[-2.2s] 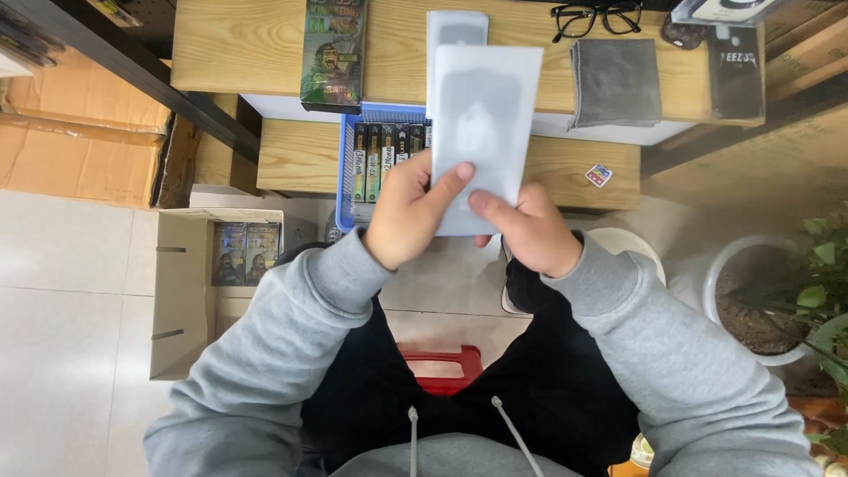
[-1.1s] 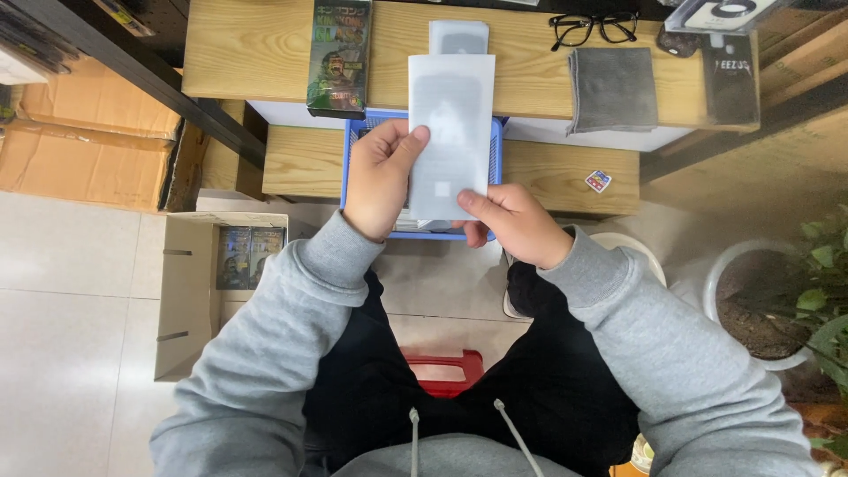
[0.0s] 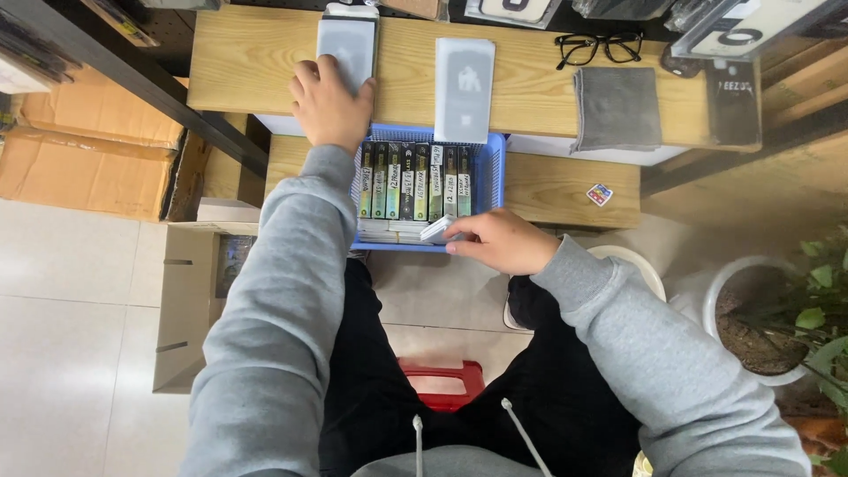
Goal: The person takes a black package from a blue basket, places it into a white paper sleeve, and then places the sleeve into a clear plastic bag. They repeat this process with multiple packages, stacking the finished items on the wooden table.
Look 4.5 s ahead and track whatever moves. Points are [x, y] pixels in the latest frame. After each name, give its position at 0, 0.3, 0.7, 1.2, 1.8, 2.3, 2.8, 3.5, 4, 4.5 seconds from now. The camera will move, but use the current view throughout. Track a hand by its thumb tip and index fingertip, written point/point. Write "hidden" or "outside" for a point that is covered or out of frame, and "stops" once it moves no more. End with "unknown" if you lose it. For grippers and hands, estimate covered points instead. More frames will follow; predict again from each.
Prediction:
white paper sleeve: [464, 90] [464, 90] [464, 90] [464, 86] [480, 107] [429, 184] [445, 217] [474, 256] [502, 317] [469, 344]
black glass screen protector: hidden hidden hidden hidden hidden hidden [450, 132] [494, 162] [587, 151] [485, 252]
left hand: [372, 82]/[332, 69] [379, 81]/[333, 62] [449, 116]/[425, 129] [446, 122]/[437, 121] [441, 117]/[431, 116] [381, 113]/[469, 109] [427, 182]/[499, 188] [478, 213]/[524, 222] [509, 268]/[573, 264] [455, 198]/[536, 235]
right hand: [450, 247]/[444, 240] [458, 243]/[450, 232] [486, 132]/[495, 144] [474, 120]/[490, 125] [503, 130]/[505, 131] [458, 227]/[451, 234] [440, 254]/[438, 246] [565, 189]/[487, 164] [692, 96]/[624, 64] [560, 156]/[491, 141]

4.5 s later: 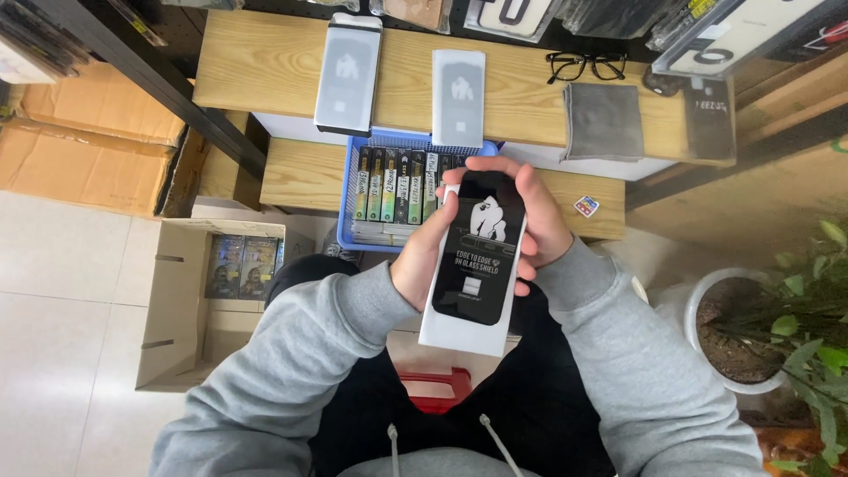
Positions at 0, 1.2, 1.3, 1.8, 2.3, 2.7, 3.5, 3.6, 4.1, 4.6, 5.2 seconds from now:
white paper sleeve: [462, 331] [390, 232] [390, 274] [415, 291] [392, 227] [415, 307] [415, 298] [416, 294] [399, 161] [422, 256] [407, 260]
black glass screen protector: [478, 246] [418, 200] [418, 200] [454, 246] [430, 208] [445, 238] [456, 235] [453, 233] [441, 218] [390, 181] [420, 197]
left hand: [452, 193]/[527, 231] [365, 142]/[438, 149] [368, 141]/[442, 148] [432, 178]/[473, 173] [381, 151]/[461, 171] [422, 170]/[478, 167] [428, 174]/[482, 175] [422, 173]/[484, 174] [400, 161]/[464, 166] [338, 135]/[412, 126] [363, 145]/[399, 119]
right hand: [550, 156]/[486, 142] [435, 348]/[389, 284] [434, 343]/[390, 280] [478, 235]/[450, 168] [427, 340]/[385, 280] [456, 275]/[419, 212] [487, 219]/[467, 149] [488, 213]/[472, 144] [490, 238]/[471, 156] [483, 295]/[438, 231] [459, 335]/[416, 276]

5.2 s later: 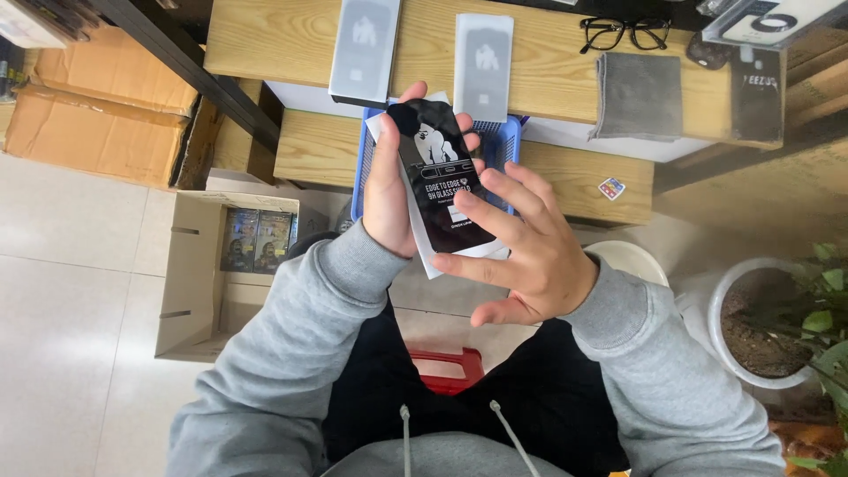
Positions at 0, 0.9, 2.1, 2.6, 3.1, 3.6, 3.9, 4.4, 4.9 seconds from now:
white paper sleeve: [424, 242] [440, 255] [451, 226] [474, 192] [462, 198] [452, 180] [452, 177] [453, 178] [455, 183]
black glass screen protector: [441, 176] [417, 172] [481, 215] [489, 212] [525, 188] [565, 185] [564, 189] [556, 190] [554, 189]
left hand: [381, 118]/[420, 90] [351, 113]/[402, 86] [467, 178]/[493, 135] [526, 220]/[501, 127] [460, 165]/[459, 104] [434, 127]/[449, 148] [436, 123]/[444, 141] [445, 125]/[449, 138] [457, 131]/[455, 148]
right hand: [477, 325]/[433, 261] [505, 310]/[461, 241] [506, 264]/[466, 203] [520, 194]/[516, 127] [569, 156]/[507, 144] [643, 139]/[534, 146] [648, 151]/[523, 141] [620, 151]/[511, 158] [621, 140]/[510, 164]

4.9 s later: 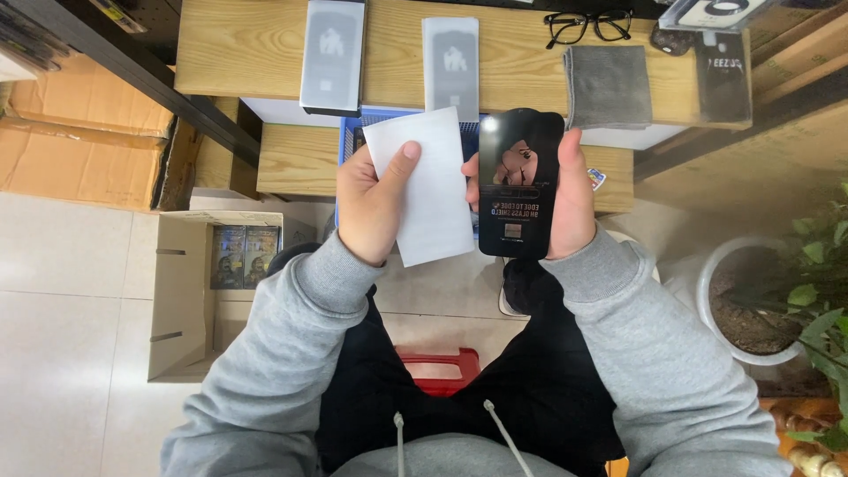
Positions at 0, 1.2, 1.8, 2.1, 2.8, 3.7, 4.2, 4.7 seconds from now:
white paper sleeve: [424, 186] [430, 190] [447, 184] [443, 190] [451, 188] [446, 210] [438, 203] [425, 191]
black glass screen protector: [518, 184] [512, 184] [569, 145] [541, 148] [537, 149] hidden hidden hidden
left hand: [420, 134]/[421, 151] [437, 149]/[433, 161] [445, 184]/[445, 186] [459, 186]/[450, 189] [455, 186]/[454, 181] [457, 180]/[451, 178] [434, 145]/[435, 158] [371, 125]/[394, 139]
right hand: [577, 132]/[474, 163] [561, 155]/[498, 109] [638, 136]/[630, 93] [602, 122]/[591, 97] [582, 119]/[579, 103] [466, 187]/[468, 169] [448, 209]/[447, 170] [408, 258]/[411, 271]

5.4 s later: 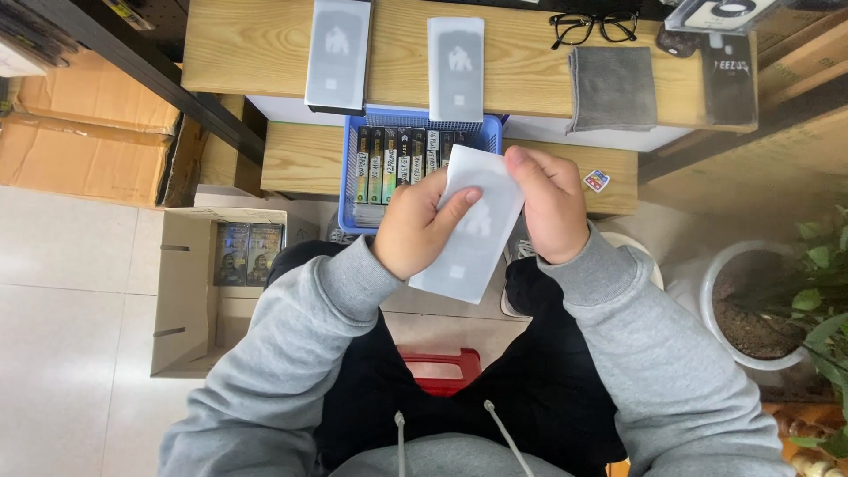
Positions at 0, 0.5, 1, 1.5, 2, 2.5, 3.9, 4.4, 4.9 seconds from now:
white paper sleeve: [469, 224] [468, 234] [421, 189] [433, 174] [432, 141] [370, 67] [338, 47] stops
white paper sleeve: [456, 70] [456, 70] [456, 70] [456, 70] [456, 70] [456, 70] [456, 70] [456, 70] [465, 48]
left hand: [479, 181]/[465, 197] [475, 195]/[474, 216] [394, 135]/[407, 148] [424, 136]/[425, 146] [431, 136]/[428, 149] [372, 89]/[361, 90] [448, 90]/[430, 72] [454, 136]/[446, 74] [453, 122]/[447, 87]
right hand: [511, 155]/[499, 184] [497, 159]/[499, 191] [414, 240]/[420, 263] [420, 219]/[425, 250] [440, 214]/[437, 246] [460, 174]/[460, 196] [483, 97]/[487, 108] [472, 98]/[479, 110] [470, 100]/[476, 106]

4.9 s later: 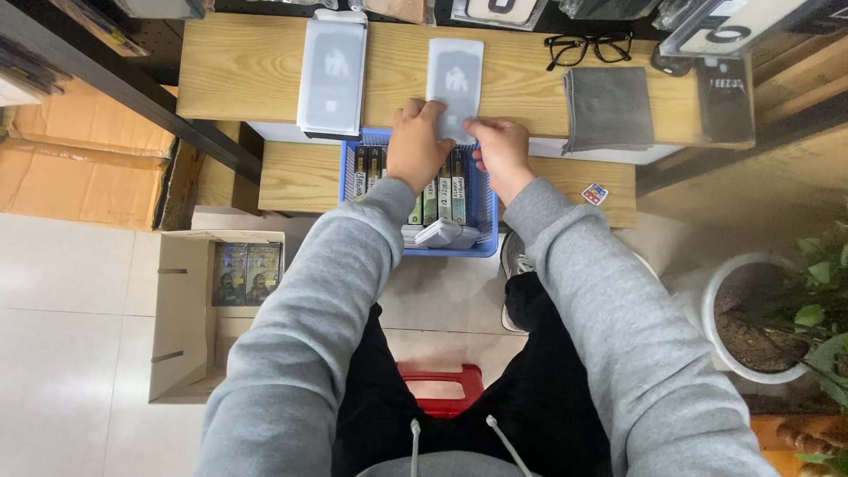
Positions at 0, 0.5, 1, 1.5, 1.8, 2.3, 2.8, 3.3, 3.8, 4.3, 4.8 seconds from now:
white paper sleeve: [454, 90] [463, 91] [485, 101] [447, 134] [443, 187] hidden [424, 220] [503, 290] [507, 309] [462, 361] hidden
black glass screen protector: hidden hidden hidden hidden hidden [444, 101] [405, 71] [524, 173] [548, 171] [477, 250] [468, 237]
left hand: [448, 143]/[440, 110] [450, 145]/[441, 107] [449, 140]/[443, 115] [424, 87]/[445, 100] [430, 129]/[494, 106] [430, 159]/[488, 178] [425, 141]/[452, 133] [493, 249]/[535, 248] [483, 215]/[542, 237] [450, 188]/[522, 215] [438, 173]/[504, 185]
right hand: [464, 122]/[470, 126] [478, 128]/[478, 124] [486, 129]/[493, 128] [466, 181]/[457, 173] [439, 226]/[437, 243] [438, 233]/[439, 227] [478, 183]/[474, 179] [570, 153]/[495, 122] [633, 89]/[560, 87] [525, 165]/[473, 157] [516, 212]/[498, 132]

